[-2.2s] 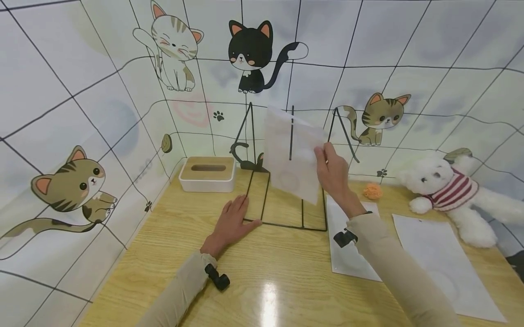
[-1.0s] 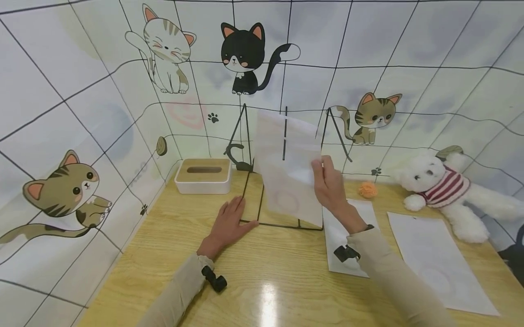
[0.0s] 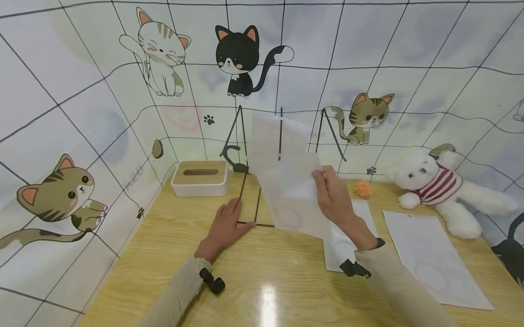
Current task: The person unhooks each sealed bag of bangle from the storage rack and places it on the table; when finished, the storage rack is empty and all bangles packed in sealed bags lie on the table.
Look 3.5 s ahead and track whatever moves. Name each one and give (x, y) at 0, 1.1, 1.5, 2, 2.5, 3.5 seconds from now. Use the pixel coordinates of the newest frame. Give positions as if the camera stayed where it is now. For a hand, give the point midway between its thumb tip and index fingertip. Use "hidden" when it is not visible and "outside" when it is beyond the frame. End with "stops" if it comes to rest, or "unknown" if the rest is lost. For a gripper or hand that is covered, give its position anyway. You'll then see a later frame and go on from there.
sealed white bag with pale bangle: (292, 195) (299, 216) (306, 227) (298, 245) (301, 264) (351, 299)
right hand: (317, 175) (325, 197) (330, 209) (320, 225) (327, 240) (377, 285)

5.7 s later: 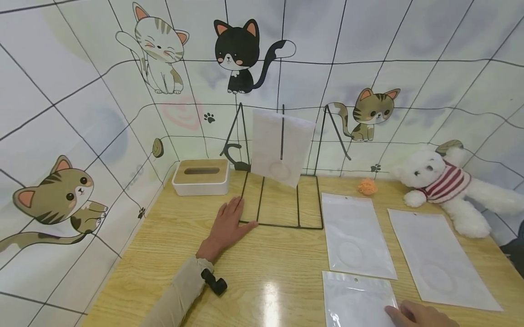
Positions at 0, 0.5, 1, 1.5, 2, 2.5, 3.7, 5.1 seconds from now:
sealed white bag with pink bangle: (282, 147) (282, 147) (282, 147) (282, 147) (282, 147) (282, 147) (280, 147) (286, 172)
right hand: (398, 319) (399, 319) (401, 308) (384, 264) (350, 207) (325, 158) (304, 138) (315, 149)

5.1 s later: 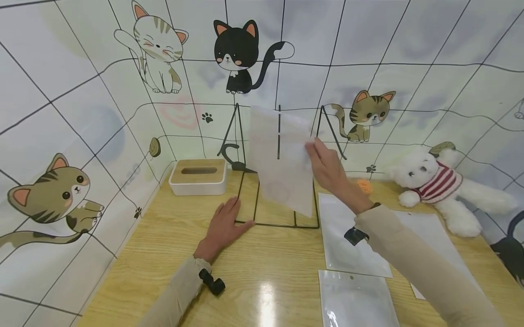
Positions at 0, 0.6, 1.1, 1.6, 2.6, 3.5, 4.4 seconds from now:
sealed white bag with pink bangle: (284, 172) (288, 181) (289, 188) (289, 193) (281, 233) (271, 265) (270, 296)
right hand: (313, 149) (317, 156) (318, 162) (317, 164) (311, 206) (305, 236) (300, 276)

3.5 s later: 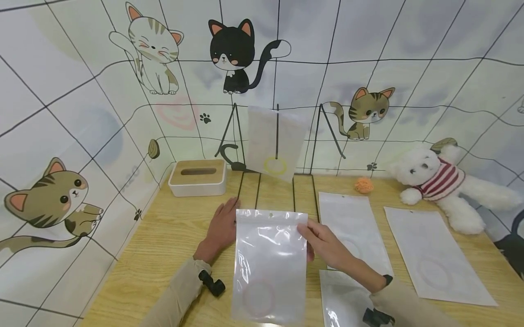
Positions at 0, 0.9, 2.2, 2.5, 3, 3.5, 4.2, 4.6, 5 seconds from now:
sealed white bag with pink bangle: (270, 265) (270, 296) stops
right hand: (304, 236) (299, 277) (311, 230) (316, 217) stops

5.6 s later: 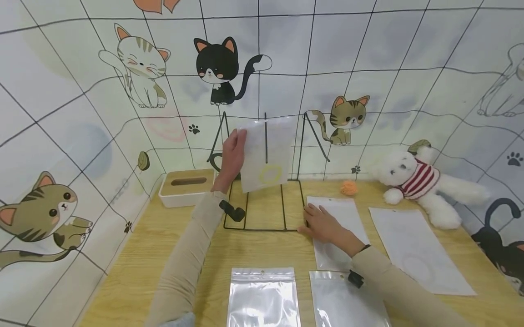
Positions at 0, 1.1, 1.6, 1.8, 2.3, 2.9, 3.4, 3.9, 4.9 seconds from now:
sealed white bag with yellow bangle: (267, 154) (263, 165) (264, 171) (264, 175) (265, 186) (262, 197) (254, 209) (220, 220) hidden
left hand: (247, 137) (247, 143) (246, 147) (245, 151) (244, 158) (241, 167) (228, 176) (198, 183) unknown

